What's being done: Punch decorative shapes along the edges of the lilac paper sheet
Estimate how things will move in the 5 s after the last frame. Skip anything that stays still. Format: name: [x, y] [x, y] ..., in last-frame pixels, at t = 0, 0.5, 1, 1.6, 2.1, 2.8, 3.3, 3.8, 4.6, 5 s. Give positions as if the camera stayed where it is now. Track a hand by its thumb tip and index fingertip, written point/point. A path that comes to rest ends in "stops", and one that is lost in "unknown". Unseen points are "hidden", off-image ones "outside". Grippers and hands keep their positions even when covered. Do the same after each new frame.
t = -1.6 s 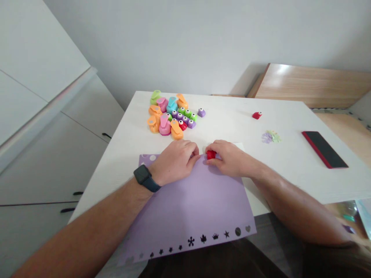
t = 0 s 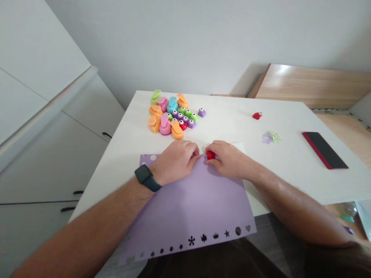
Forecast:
right hand: [208, 162]/[208, 158] [208, 161]/[208, 157] [208, 161]/[207, 157] [208, 161]/[208, 158] [210, 161]/[209, 157] [210, 162]/[206, 153] [212, 158]/[206, 151] [213, 149]/[208, 142] [200, 128]/[201, 122] [203, 126]/[202, 125]

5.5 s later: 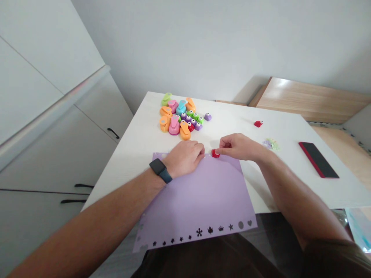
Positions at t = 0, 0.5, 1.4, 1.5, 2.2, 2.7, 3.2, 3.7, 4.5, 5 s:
small red craft punch: [215, 154] [215, 154] [217, 154] [218, 155] [219, 152] [219, 151] [218, 149] [217, 149] [224, 142] [226, 142]
left hand: [204, 155]/[202, 157] [205, 155]/[203, 156] [219, 153]/[216, 156] [219, 153]/[215, 156] [210, 152]/[212, 148] [210, 157]/[211, 153] [209, 156]/[209, 154] stops
right hand: [218, 151]/[225, 153] [217, 153]/[226, 157] [219, 152]/[224, 157] [219, 152]/[224, 156] [221, 150]/[225, 151] [223, 155]/[216, 151] [221, 155]/[215, 151] [219, 154]/[215, 150] [225, 145]/[223, 143] [226, 145]/[221, 142]

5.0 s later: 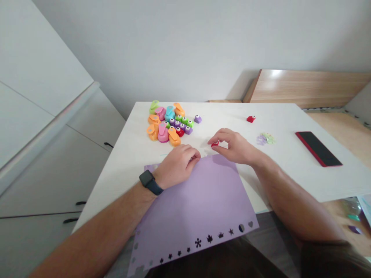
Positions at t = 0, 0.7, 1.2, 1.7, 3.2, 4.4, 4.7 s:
right hand: [215, 147]/[209, 144] [216, 157]/[208, 158] [215, 160]/[212, 162] [219, 159]/[217, 162] [215, 145]/[217, 138] [244, 118]/[247, 115] [245, 116]/[250, 111]

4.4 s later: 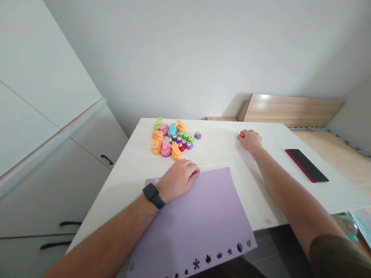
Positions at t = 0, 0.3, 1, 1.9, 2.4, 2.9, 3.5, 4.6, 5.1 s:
small purple craft punch: [198, 135] [198, 135] [199, 135] [215, 165] [213, 171] stops
right hand: [240, 135]/[242, 132] [241, 134]/[245, 129] [199, 137]/[200, 134] [217, 172]/[210, 163] [216, 177]/[206, 168] [214, 179]/[210, 172] [214, 179]/[211, 174] [214, 178]/[211, 175] [214, 176]/[210, 171]

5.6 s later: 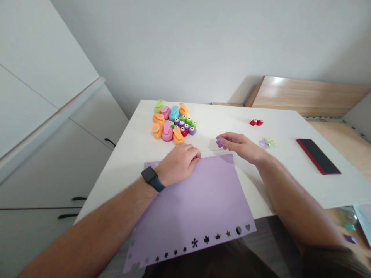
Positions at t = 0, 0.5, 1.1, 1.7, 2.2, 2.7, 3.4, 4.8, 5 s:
small purple craft punch: [220, 142] [226, 140] [231, 140] [227, 137] [226, 141] [229, 142] [229, 142] [229, 141] [240, 137]
right hand: [221, 141]/[217, 143] [225, 132]/[219, 143] [226, 130]/[222, 145] [222, 138]/[221, 134] [223, 148]/[221, 138] [224, 148]/[221, 138] [223, 148]/[221, 140] [223, 143]/[224, 143] [235, 138]/[237, 140]

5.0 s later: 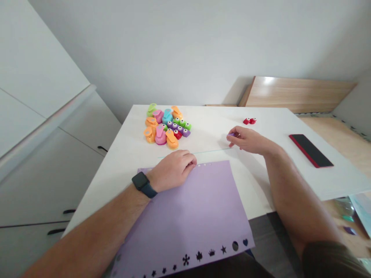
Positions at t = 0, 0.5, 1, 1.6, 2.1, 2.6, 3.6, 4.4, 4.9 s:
lilac paper sheet: [184, 216] [183, 215] [183, 216] [182, 216] [182, 217] [183, 218] [183, 209] stops
small purple craft punch: [231, 136] [240, 130] [246, 127] [247, 127] [246, 126] stops
small green craft punch: [188, 126] [188, 126] [188, 126] [188, 126] [188, 126] [187, 126] [211, 143] [211, 155] [212, 154]
left hand: [193, 165]/[195, 168] [193, 165]/[195, 168] [194, 165]/[195, 168] [193, 165]/[195, 168] [193, 166]/[194, 168] [193, 165]/[194, 168] [190, 160]/[192, 163] stops
right hand: [228, 138]/[230, 139] [249, 130]/[252, 134] [244, 124]/[248, 125] [244, 126]/[249, 123] [231, 127]/[235, 123] [188, 127]/[189, 123] [216, 143]/[214, 139] [213, 161]/[206, 152] [212, 161]/[206, 152]

